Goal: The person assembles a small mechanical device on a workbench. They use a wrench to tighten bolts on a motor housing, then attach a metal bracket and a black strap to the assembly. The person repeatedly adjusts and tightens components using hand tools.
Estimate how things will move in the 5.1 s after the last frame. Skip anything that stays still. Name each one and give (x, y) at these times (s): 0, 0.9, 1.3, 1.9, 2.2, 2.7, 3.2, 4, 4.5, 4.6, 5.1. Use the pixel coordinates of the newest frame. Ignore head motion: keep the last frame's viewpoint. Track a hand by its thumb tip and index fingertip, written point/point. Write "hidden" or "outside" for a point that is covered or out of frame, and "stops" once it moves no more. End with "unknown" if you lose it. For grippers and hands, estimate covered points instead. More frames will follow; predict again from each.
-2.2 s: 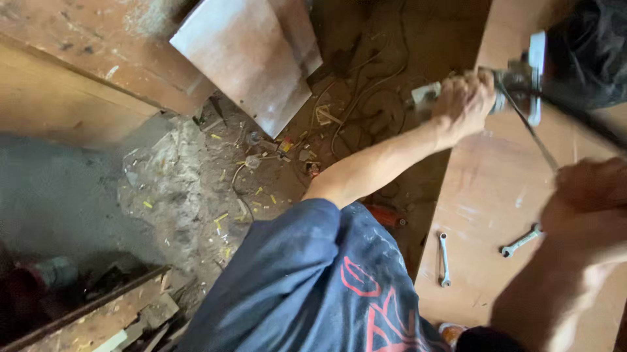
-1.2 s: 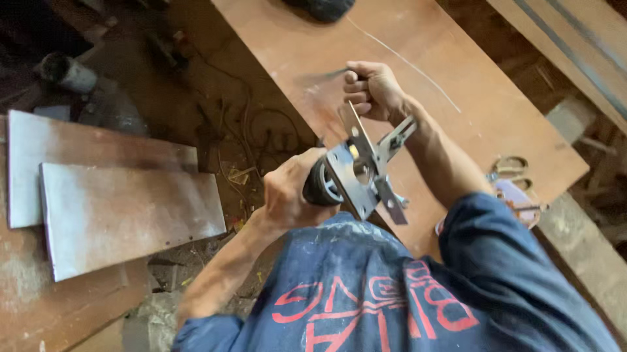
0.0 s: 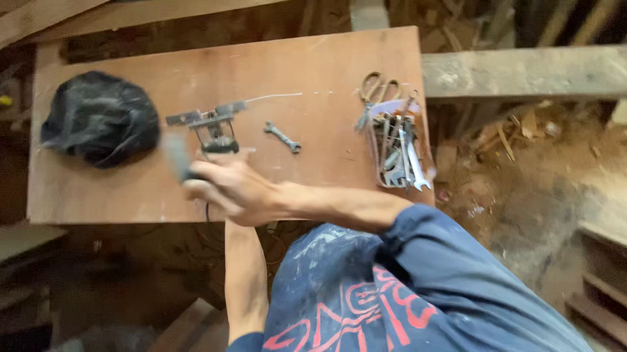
trim router with metal guide: (218, 142) (222, 245) (264, 247) (256, 164) (254, 172) (255, 181) (256, 159) (279, 200) (280, 247) (279, 250) (289, 243)
black rubber strap: (179, 161) (235, 149) (167, 236) (197, 135) (187, 143) (76, 138) (263, 167) (261, 217) (218, 235) (218, 238) (227, 216)
left hand: (237, 146)/(207, 155) (236, 253)/(178, 251) (255, 247)/(244, 237) (272, 170)/(240, 159) (242, 172)/(237, 169) (237, 151)/(221, 143) (236, 146)/(247, 160) (254, 200)/(263, 202) (246, 236)/(256, 232) (246, 235)/(254, 230) (267, 235)/(259, 226)
right hand: (199, 181)/(192, 181) (201, 159)/(203, 170) (184, 236)/(205, 228) (202, 144)/(206, 149) (189, 152)/(197, 159) (78, 142)/(101, 151) (288, 144)/(289, 155) (270, 180)/(272, 181) (261, 223)/(262, 225) (262, 225)/(265, 226) (283, 230)/(280, 227)

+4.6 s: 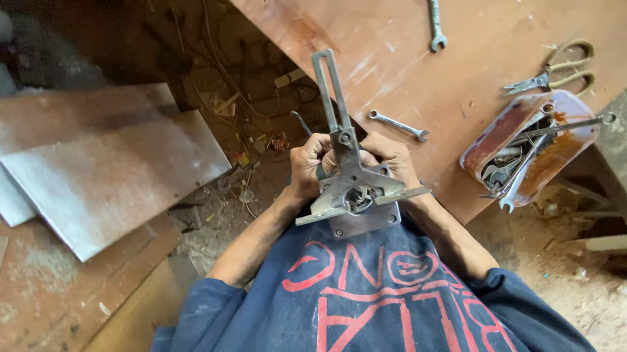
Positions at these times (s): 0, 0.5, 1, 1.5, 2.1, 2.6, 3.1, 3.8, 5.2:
trim router with metal guide: (353, 191) (348, 179) (318, 194) (343, 136) (407, 101) (400, 100) (382, 77) (361, 59) (405, 240)
black rubber strap: (303, 125) (325, 110) (346, 96) (366, 83) (454, 79) (392, 98) (438, 81) (356, 110) (387, 143)
left hand: (341, 153)/(340, 148) (338, 157)/(337, 142) (332, 159)/(334, 153) (339, 109)/(345, 112) (415, 153)/(410, 72) (407, 143)/(395, 80) (383, 106)/(371, 65) (364, 86)/(338, 68) (376, 229)/(384, 214)
right hand: (355, 152)/(355, 154) (351, 162)/(348, 156) (337, 186)/(329, 175) (360, 130)/(353, 126) (433, 100)/(419, 100) (427, 97)/(414, 88) (417, 99)/(409, 111) (368, 133)/(364, 105) (365, 42)/(373, 72)

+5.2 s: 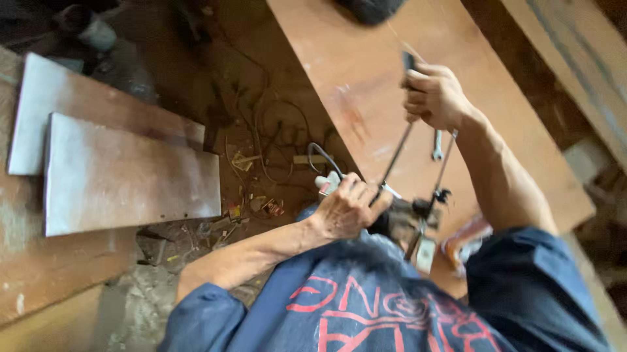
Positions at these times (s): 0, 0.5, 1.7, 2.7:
trim router with metal guide: (394, 220) (409, 209) (387, 219) (375, 200)
black rubber strap: (402, 142) hidden (480, 166) (354, 180)
left hand: (372, 209)/(385, 189) (400, 215)/(418, 190) (395, 198)/(381, 204) (366, 165)/(367, 161)
right hand: (410, 67)/(409, 86) (409, 182)/(409, 167) (521, 110)/(502, 126) (385, 179)/(383, 182)

